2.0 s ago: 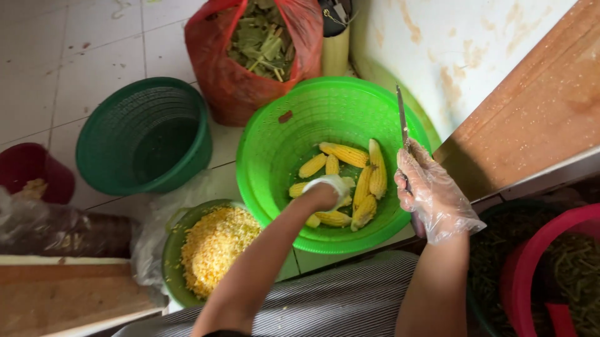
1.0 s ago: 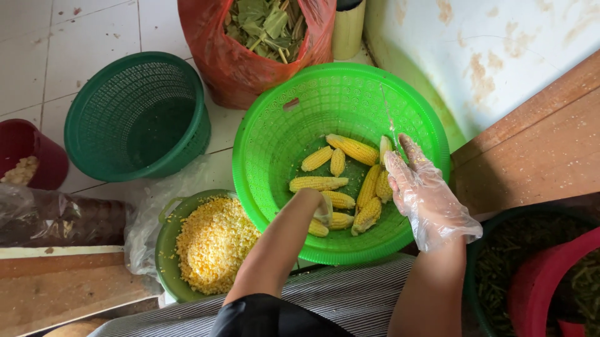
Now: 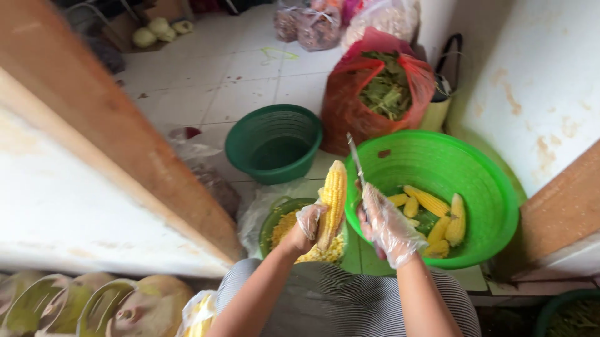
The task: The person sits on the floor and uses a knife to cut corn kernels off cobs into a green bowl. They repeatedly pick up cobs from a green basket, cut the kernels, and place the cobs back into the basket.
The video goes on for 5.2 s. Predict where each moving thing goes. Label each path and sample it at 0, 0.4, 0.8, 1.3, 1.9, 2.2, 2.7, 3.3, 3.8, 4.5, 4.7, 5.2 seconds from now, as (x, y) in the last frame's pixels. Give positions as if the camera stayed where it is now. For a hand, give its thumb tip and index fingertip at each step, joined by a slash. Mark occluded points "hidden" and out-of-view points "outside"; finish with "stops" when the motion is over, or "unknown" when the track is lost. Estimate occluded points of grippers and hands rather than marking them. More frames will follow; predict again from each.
kitchen knife: (363, 185) (313, 211) (300, 253) (303, 252) (306, 243) (307, 240) (307, 245) (300, 261) (302, 252) (296, 251) (300, 246) (309, 242)
yellow corn cob: (332, 204) (295, 229) (288, 245) (287, 253) (292, 261) (297, 265) (288, 253) (283, 249) (290, 254) (283, 253) (289, 258) (288, 256)
left hand: (323, 206)/(339, 214) (289, 217)/(307, 217) (287, 232)/(301, 232) (286, 233)/(304, 243) (294, 240)/(310, 245) (300, 248)/(313, 252) (286, 236)/(305, 241) (281, 233)/(298, 236) (287, 237)/(302, 241) (283, 233)/(299, 239) (289, 236)/(302, 239) (289, 235)/(304, 241)
right hand: (366, 194)/(355, 194) (322, 240)/(314, 215) (319, 269)/(306, 254) (329, 261)/(313, 249) (326, 254)/(312, 239) (320, 257)/(314, 239) (332, 255)/(315, 248) (339, 268)/(321, 260) (311, 271)/(310, 268) (317, 274)/(307, 260) (311, 269)/(312, 255) (313, 240)/(304, 247)

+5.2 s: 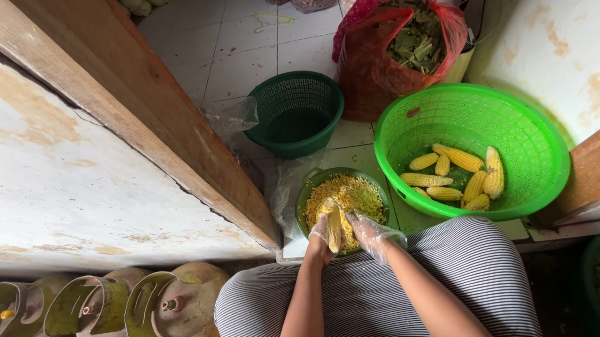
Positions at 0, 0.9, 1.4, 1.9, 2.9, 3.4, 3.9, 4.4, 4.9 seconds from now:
kitchen knife: (345, 213) (334, 222) (334, 222) (348, 208) (337, 222) (336, 218) (348, 208) (347, 204) (328, 222)
yellow corn cob: (334, 227) (331, 222) (330, 226) (342, 232) (331, 219) (331, 219) (342, 226) (334, 218) (322, 215)
left hand: (324, 207)/(339, 212) (320, 207)/(337, 212) (326, 207)/(338, 214) (330, 215)/(339, 214) (318, 205)/(332, 207) (320, 208)/(334, 215) (331, 213)/(347, 223) (324, 211)/(336, 213) (310, 206)/(328, 211)
right hand: (350, 210)/(340, 217) (361, 230)/(347, 219) (352, 238)/(340, 223) (351, 222)/(351, 215) (374, 234)/(347, 231) (350, 233)/(343, 226) (350, 212)/(352, 206) (349, 202)/(338, 214) (345, 229)/(337, 219)

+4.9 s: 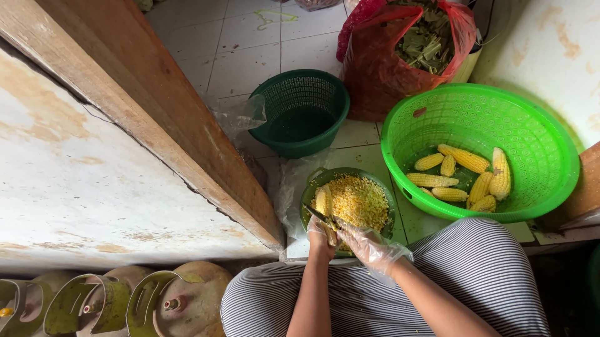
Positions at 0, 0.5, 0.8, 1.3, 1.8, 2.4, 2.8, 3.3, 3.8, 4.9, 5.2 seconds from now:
kitchen knife: (332, 223) (337, 221) (335, 221) (339, 213) (355, 206) (334, 220) (334, 222) (336, 221) (357, 199) (337, 223) (337, 221)
yellow corn cob: (326, 215) (332, 220) (331, 223) (332, 227) (339, 222) (327, 221) (332, 221) (335, 226) (340, 223) (332, 220) (332, 222)
left hand: (314, 206)/(332, 211) (322, 209)/(335, 217) (322, 211)/(336, 219) (325, 210)/(338, 221) (329, 211)/(345, 220) (316, 212)/(333, 213) (324, 209)/(338, 215) (330, 216)/(344, 226) (333, 215)/(346, 220) (322, 208)/(338, 214) (326, 210)/(340, 215)
right hand: (349, 230)/(342, 220) (363, 239)/(357, 223) (353, 233)/(344, 223) (358, 233)/(345, 217) (349, 209)/(355, 232) (369, 233)/(345, 227) (364, 237)/(352, 223) (364, 236)/(352, 223) (365, 215)/(359, 206) (359, 240)/(342, 223) (369, 228)/(343, 223)

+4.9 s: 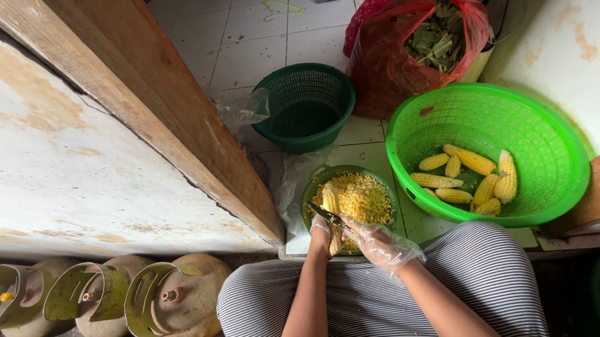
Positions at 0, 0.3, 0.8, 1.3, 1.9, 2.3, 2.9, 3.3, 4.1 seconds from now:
kitchen knife: (337, 221) (338, 219) (341, 215) (357, 204) (347, 214) (335, 221) (343, 211) (363, 204) (339, 230)
yellow corn cob: (333, 218) (333, 220) (341, 229) (353, 234) (334, 220) (331, 221) (343, 231) (348, 225) (330, 217)
left hand: (323, 205)/(339, 212) (327, 207)/(341, 213) (332, 215)/(348, 222) (347, 222)/(359, 229) (325, 206)/(341, 208) (323, 206)/(338, 212) (336, 212)/(352, 218) (338, 206)/(357, 215) (315, 199)/(332, 200)
right hand: (359, 239)/(343, 222) (370, 227)/(343, 221) (359, 232)/(351, 218) (358, 208)/(358, 220) (372, 222)/(349, 215) (363, 237)/(344, 226) (364, 230)/(351, 214) (379, 230)/(368, 217) (362, 252)/(349, 239)

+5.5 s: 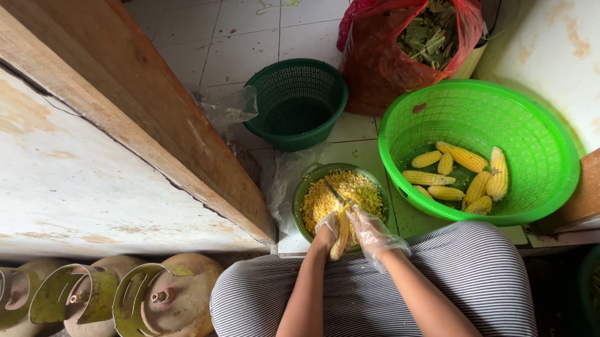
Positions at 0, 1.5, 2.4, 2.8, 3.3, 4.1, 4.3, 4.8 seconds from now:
kitchen knife: (343, 202) (338, 209) (328, 223) (330, 218) (333, 214) (343, 207) (335, 212) (343, 202)
yellow corn cob: (341, 231) (329, 215) (324, 215) (329, 217) (334, 216) (339, 222) (325, 218) (337, 224)
left hand: (335, 203)/(354, 215) (317, 200)/(326, 197) (312, 200)/(325, 199) (321, 206)/(332, 205) (328, 206)/(334, 218) (340, 214)/(346, 215) (331, 213)/(339, 217) (342, 224)/(346, 225)
right hand: (362, 224)/(352, 204) (370, 211)/(344, 208) (358, 241)/(343, 228) (351, 238)/(339, 224) (348, 232)/(345, 226) (350, 226)/(352, 230) (348, 223)/(346, 226) (355, 213)/(350, 220)

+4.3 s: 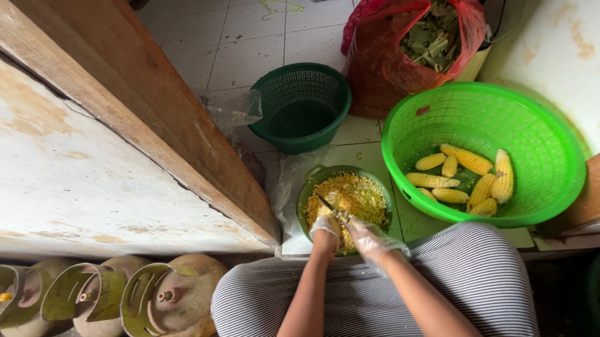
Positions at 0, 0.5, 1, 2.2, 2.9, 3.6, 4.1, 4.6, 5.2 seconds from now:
kitchen knife: (338, 214) (347, 204) (344, 202) (342, 211) (358, 201) (373, 208) (359, 206) (346, 211) (342, 222)
yellow corn cob: (329, 220) (341, 226) (323, 216) (340, 220) (341, 212) (338, 206) (326, 198) (333, 207) (330, 212)
left hand: (335, 215)/(343, 219) (346, 226)/(350, 226) (312, 211)/(330, 216) (330, 212)/(345, 219) (335, 212)/(342, 212) (307, 201)/(325, 196) (331, 198)/(338, 197) (329, 204)/(340, 206) (317, 199)/(334, 204)
right hand: (352, 225)/(350, 228) (358, 215)/(354, 222) (368, 225)/(349, 214) (358, 232)/(353, 213) (359, 206)/(365, 206) (365, 199)/(354, 201) (354, 209)/(355, 221) (367, 207)/(341, 219) (378, 210)/(350, 209)

